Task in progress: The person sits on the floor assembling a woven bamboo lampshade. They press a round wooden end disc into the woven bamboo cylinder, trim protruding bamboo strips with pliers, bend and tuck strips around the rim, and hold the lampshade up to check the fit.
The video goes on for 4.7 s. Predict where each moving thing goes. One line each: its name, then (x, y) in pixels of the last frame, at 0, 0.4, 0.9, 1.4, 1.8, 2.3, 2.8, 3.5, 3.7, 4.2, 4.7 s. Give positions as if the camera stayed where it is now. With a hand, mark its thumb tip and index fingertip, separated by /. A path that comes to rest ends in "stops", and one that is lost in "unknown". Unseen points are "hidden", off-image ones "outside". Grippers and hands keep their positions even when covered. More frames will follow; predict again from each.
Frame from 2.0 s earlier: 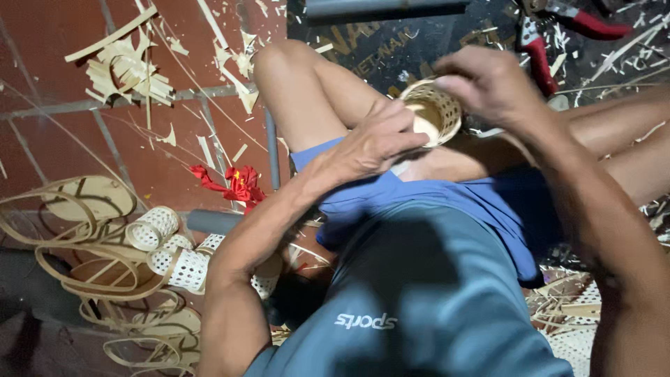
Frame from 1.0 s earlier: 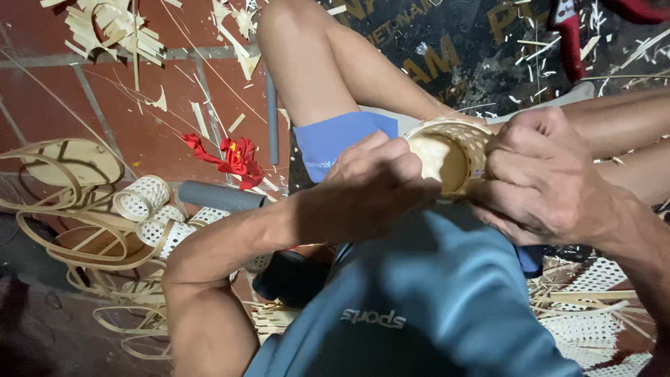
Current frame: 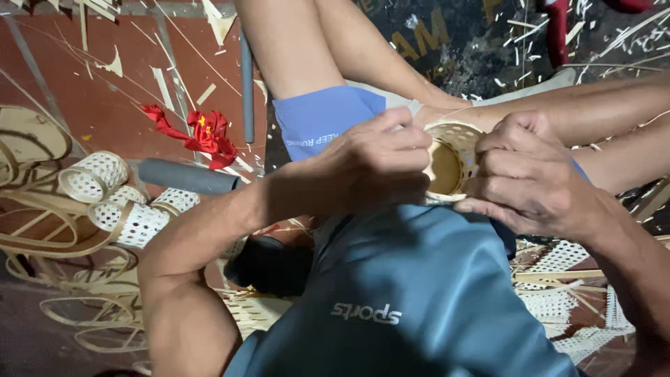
woven bamboo lampshade cylinder: (452, 161) (461, 182) (447, 183) (456, 185) (462, 185) (455, 175) (475, 180) (467, 172) (487, 174) (491, 182) (481, 184)
left hand: (417, 195)/(401, 183) (427, 233)/(432, 219) (430, 226)/(423, 219) (427, 234)/(434, 223) (447, 223)/(464, 212) (429, 217)/(446, 211) (449, 219)/(440, 217) (444, 222)/(452, 212) (450, 215)/(467, 202) (448, 211)/(452, 194) (443, 203)/(435, 187)
right hand: (457, 209)/(480, 193) (473, 221)/(493, 213) (466, 219)/(490, 212) (479, 222)/(495, 213) (475, 224)/(489, 216) (487, 219)/(489, 203) (481, 219)/(509, 217) (483, 229)/(484, 208) (496, 244)/(480, 210) (495, 244)/(490, 224) (482, 243)/(495, 233)

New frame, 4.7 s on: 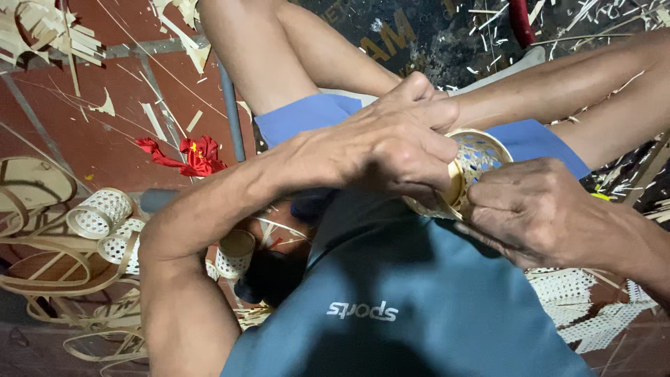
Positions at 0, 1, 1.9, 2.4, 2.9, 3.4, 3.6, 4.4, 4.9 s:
woven bamboo lampshade cylinder: (465, 172) (422, 143) (410, 143) (413, 143) (423, 103) (415, 66) (415, 65) (416, 65) (412, 56)
left hand: (428, 195)/(419, 181) (407, 136)/(410, 115) (396, 126)/(411, 98) (405, 146)/(406, 122) (436, 75)/(426, 56) (421, 26)/(418, 18) (416, 30)/(410, 10) (402, 82)/(392, 56) (399, 71)/(386, 43)
right hand: (476, 231)/(486, 219) (444, 128)/(451, 124) (431, 134)/(432, 115) (432, 147)/(433, 129) (438, 81)/(443, 61) (435, 49)/(433, 33) (429, 50)/(434, 31) (433, 87)/(445, 58) (427, 71)/(437, 40)

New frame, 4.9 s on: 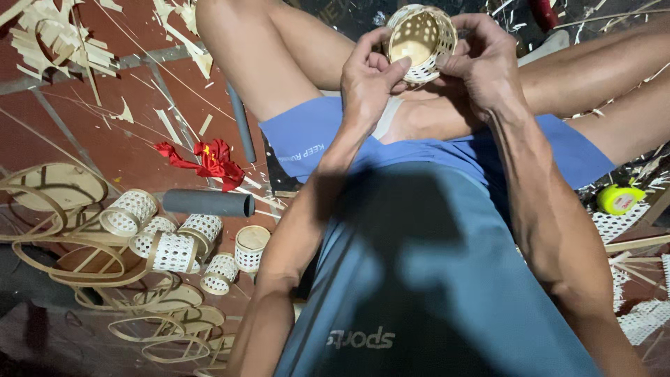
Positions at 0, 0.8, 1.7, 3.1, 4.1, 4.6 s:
woven bamboo lampshade cylinder: (420, 45) (425, 48) (440, 60) (430, 140) (420, 116) (421, 65)
left hand: (407, 61)/(393, 32) (405, 33)/(405, 15) (431, 17)/(426, 6) (423, 116)/(437, 100) (395, 115)/(400, 77) (388, 67)/(402, 38)
right hand: (436, 60)/(446, 26) (451, 45)/(457, 29) (455, 26)/(482, 10) (448, 110)/(459, 96) (457, 81)/(455, 72) (463, 50)/(463, 43)

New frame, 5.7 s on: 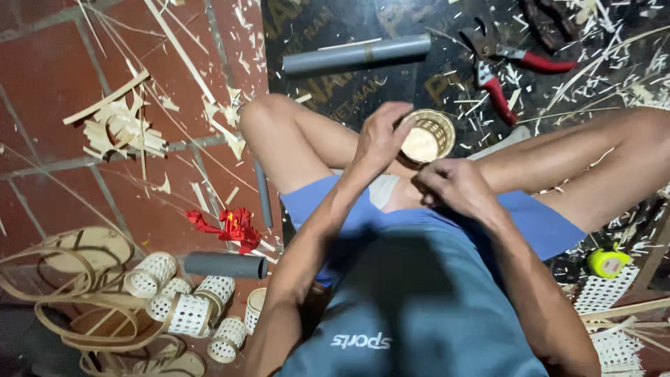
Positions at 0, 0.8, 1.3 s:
left hand: (411, 120)/(407, 108) (315, 142)/(313, 137) (287, 133)/(284, 132)
right hand: (424, 175)/(423, 184) (540, 63)/(536, 61) (532, 70)/(531, 66)

